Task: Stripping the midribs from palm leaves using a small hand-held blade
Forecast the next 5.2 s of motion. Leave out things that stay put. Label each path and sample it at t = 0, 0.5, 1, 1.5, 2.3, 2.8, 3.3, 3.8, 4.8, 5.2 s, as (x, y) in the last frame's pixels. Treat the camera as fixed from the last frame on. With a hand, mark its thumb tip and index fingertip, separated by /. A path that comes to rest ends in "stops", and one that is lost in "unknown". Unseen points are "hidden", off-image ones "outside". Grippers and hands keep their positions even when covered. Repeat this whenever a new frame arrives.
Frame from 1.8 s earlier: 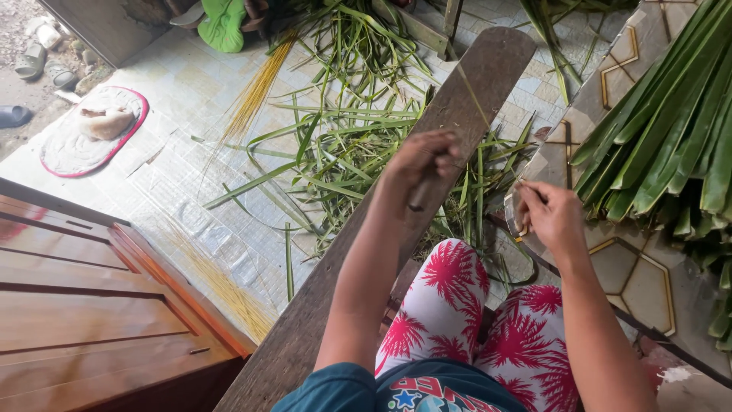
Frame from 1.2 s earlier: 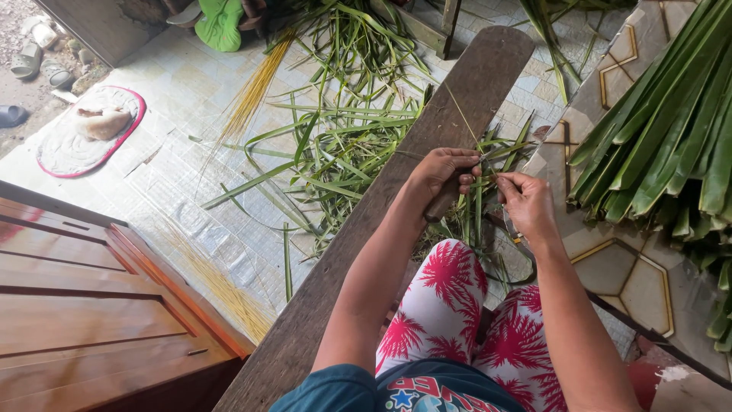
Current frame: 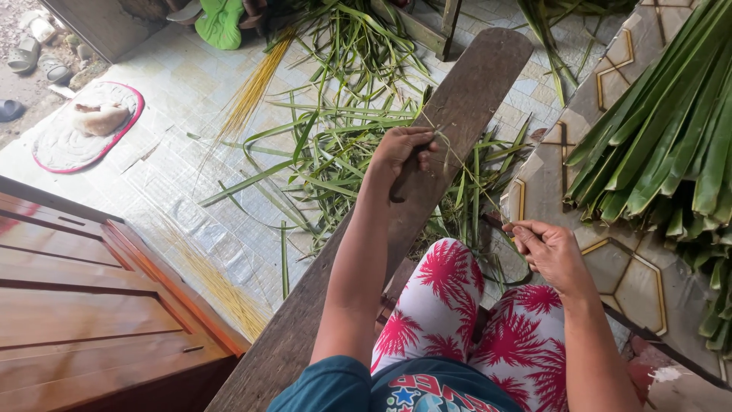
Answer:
small wooden-handled knife: (409, 169) (376, 151) (464, 186) (429, 171) (470, 189) (443, 173) (406, 160) (479, 193) (425, 173) (413, 164)
thin palm leaf midrib: (469, 174) (486, 160) (488, 136) (476, 153) (498, 137) (485, 148) (515, 177) (519, 161) (510, 184) (573, 186)
left hand: (430, 133)/(431, 130) (374, 113)/(369, 107) (484, 162)/(494, 152) (451, 134)/(457, 125) (492, 162)/(502, 153) (465, 142)/(471, 134) (419, 116)/(422, 107) (503, 167)/(511, 157) (442, 135)/(451, 130) (419, 122)/(425, 122)
right hand: (516, 227)/(505, 226) (532, 223)/(520, 221) (520, 185)/(512, 184) (517, 204)/(506, 206) (524, 184)/(521, 177) (528, 203)/(522, 196) (552, 213)/(549, 206) (542, 193)/(542, 183) (560, 233)/(560, 222) (611, 248)/(616, 236)

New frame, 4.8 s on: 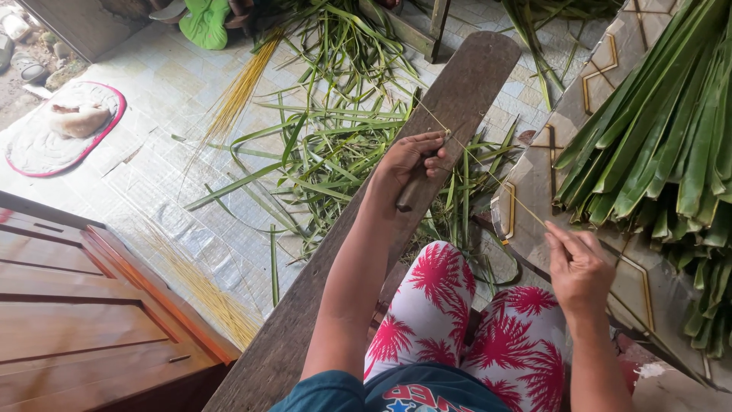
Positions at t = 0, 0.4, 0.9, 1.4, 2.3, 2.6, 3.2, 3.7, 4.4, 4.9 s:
small wooden-handled knife: (419, 176) (407, 168) (412, 178) (364, 171) (445, 181) (487, 233) (476, 211) (443, 186) (376, 154) (465, 208)
thin palm leaf midrib: (503, 188) (564, 189) (550, 173) (534, 157) (486, 165) (514, 164) (503, 158) (482, 156) (468, 166) (484, 139)
left hand: (436, 139)/(444, 134) (413, 126)/(418, 126) (439, 158)/(441, 149) (363, 137)/(358, 130) (465, 149)/(467, 143) (512, 211)/(515, 205) (504, 193)/(510, 190) (466, 157)/(473, 154) (391, 116)/(395, 107) (489, 192)/(494, 186)
right hand: (553, 236)/(552, 225) (602, 250)/(607, 239) (575, 221)/(576, 211) (562, 224)/(559, 216) (530, 224)/(521, 224) (530, 216)/(523, 222) (524, 209)/(519, 208) (516, 213)/(509, 212) (511, 219)/(503, 218) (514, 199)/(510, 202)

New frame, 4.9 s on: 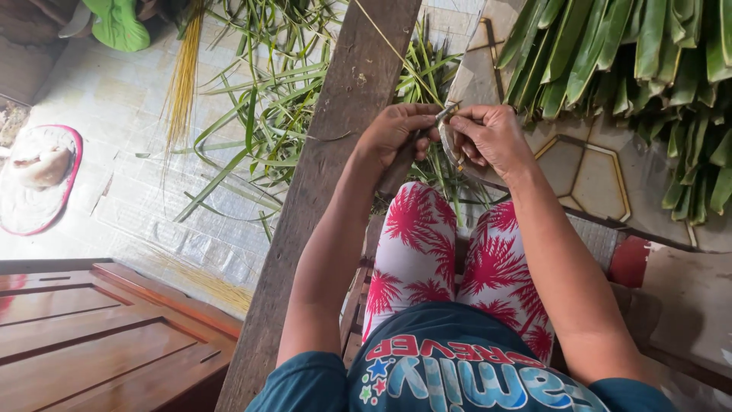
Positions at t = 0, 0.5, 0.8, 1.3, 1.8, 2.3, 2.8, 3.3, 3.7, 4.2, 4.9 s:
small wooden-handled knife: (412, 144) (361, 133) (385, 136) (428, 149) (409, 144) (385, 132) (372, 134) (394, 134) (365, 121) (394, 136) (394, 132)
thin palm leaf midrib: (404, 61) (387, 83) (401, 59) (401, 58) (395, 67) (390, 85) (403, 66) (402, 75) (394, 90) (425, 73) (428, 91)
left hand: (431, 118)/(436, 109) (367, 86)/(370, 77) (396, 92)/(401, 84) (440, 116)/(444, 110) (425, 111)/(427, 109) (396, 99)/(397, 97) (380, 89)/(386, 79) (409, 101)/(414, 91) (370, 82)/(372, 73) (409, 96)/(416, 87) (406, 95)/(413, 87)
right hand: (453, 119)/(451, 124) (449, 132)/(446, 134) (449, 121)/(448, 120) (450, 120)/(451, 117) (443, 125)/(439, 124) (438, 140)/(437, 138) (457, 129)/(456, 123) (452, 128)/(447, 126) (452, 146)/(453, 143) (472, 119)/(473, 111) (462, 124)/(462, 117)

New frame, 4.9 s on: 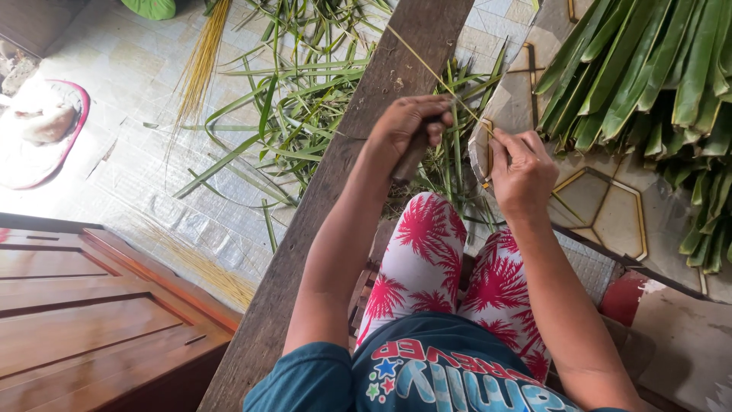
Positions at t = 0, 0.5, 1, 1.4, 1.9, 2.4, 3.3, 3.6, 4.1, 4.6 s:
small wooden-handled knife: (421, 137) (379, 120) (446, 144) (404, 125) (437, 148) (410, 136) (442, 149) (411, 135) (419, 141) (418, 138)
thin palm leaf midrib: (463, 103) (475, 105) (472, 99) (463, 115) (460, 69) (440, 88) (442, 71) (435, 87) (463, 91) (457, 100)
left hand: (440, 103)/(447, 96) (387, 72)/(390, 72) (465, 114)/(472, 105) (414, 83)/(417, 74) (458, 113)/(465, 106) (430, 96)/(435, 87) (465, 120)/(471, 116) (432, 98)/(437, 93) (440, 101)/(445, 100) (436, 100)/(442, 91)
right hand: (493, 140)/(494, 133) (508, 143)/(511, 135) (494, 134)/(496, 127) (496, 155)/(497, 149) (505, 134)/(499, 137) (494, 143)/(485, 148) (492, 136)/(483, 140) (492, 148)/(484, 157) (510, 144)/(507, 140) (502, 148)/(499, 146)

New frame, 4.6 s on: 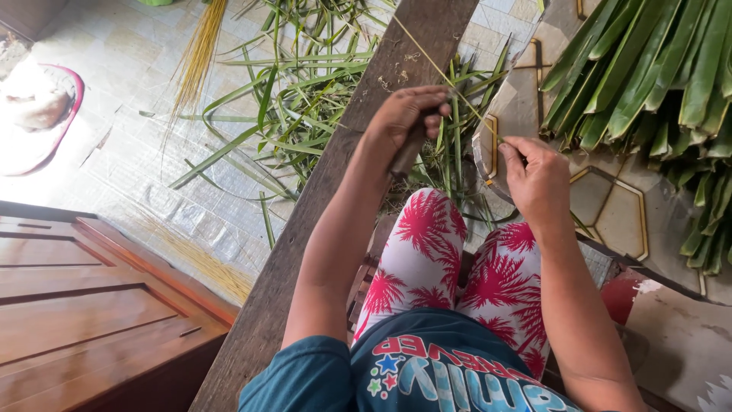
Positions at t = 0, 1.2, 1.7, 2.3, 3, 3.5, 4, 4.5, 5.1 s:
small wooden-handled knife: (419, 133) (448, 149) (444, 150) (403, 121) (437, 153) (378, 115) (448, 153) (432, 144) (349, 107)
thin palm leaf midrib: (460, 95) (457, 62) (448, 66) (430, 78) (434, 69) (422, 90) (439, 66) (430, 76) (417, 91)
left hand: (439, 95)/(445, 86) (468, 116)/(474, 109) (466, 125)/(473, 119) (411, 84)/(418, 75) (461, 125)/(466, 122) (378, 67)/(382, 64) (467, 123)/(473, 116) (447, 110)/(449, 107) (351, 66)/(358, 59)
right hand: (504, 145)/(501, 142) (499, 134)/(491, 137) (490, 130)/(483, 135) (478, 139)/(472, 144) (483, 135)/(480, 140) (479, 141)/(476, 145) (485, 122)/(486, 125) (477, 129)/(479, 130) (480, 132)/(479, 132)

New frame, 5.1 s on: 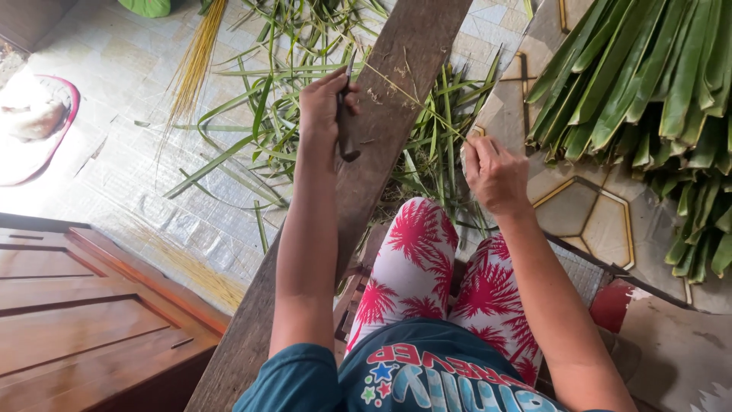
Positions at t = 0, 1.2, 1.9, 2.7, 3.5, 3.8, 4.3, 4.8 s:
small wooden-handled knife: (344, 114) (396, 129) (441, 156) (408, 140) (435, 154) (383, 128) (439, 158) (393, 129)
thin palm leaf midrib: (412, 97) (421, 91) (433, 73) (443, 68) (429, 68) (420, 91) (430, 76) (427, 94)
left hand: (345, 73)/(353, 67) (402, 89)/(403, 83) (461, 127)/(467, 118) (418, 96)/(426, 93) (455, 120)/(463, 113) (387, 79)/(394, 72) (461, 129)/(469, 119) (401, 87)/(402, 78)
right hand: (475, 137)/(474, 137) (475, 133)/(475, 137) (481, 130)/(483, 131) (492, 129)/(487, 130) (478, 132)/(477, 135) (475, 139)/(475, 135) (483, 131)/(484, 131) (474, 136)/(474, 135)

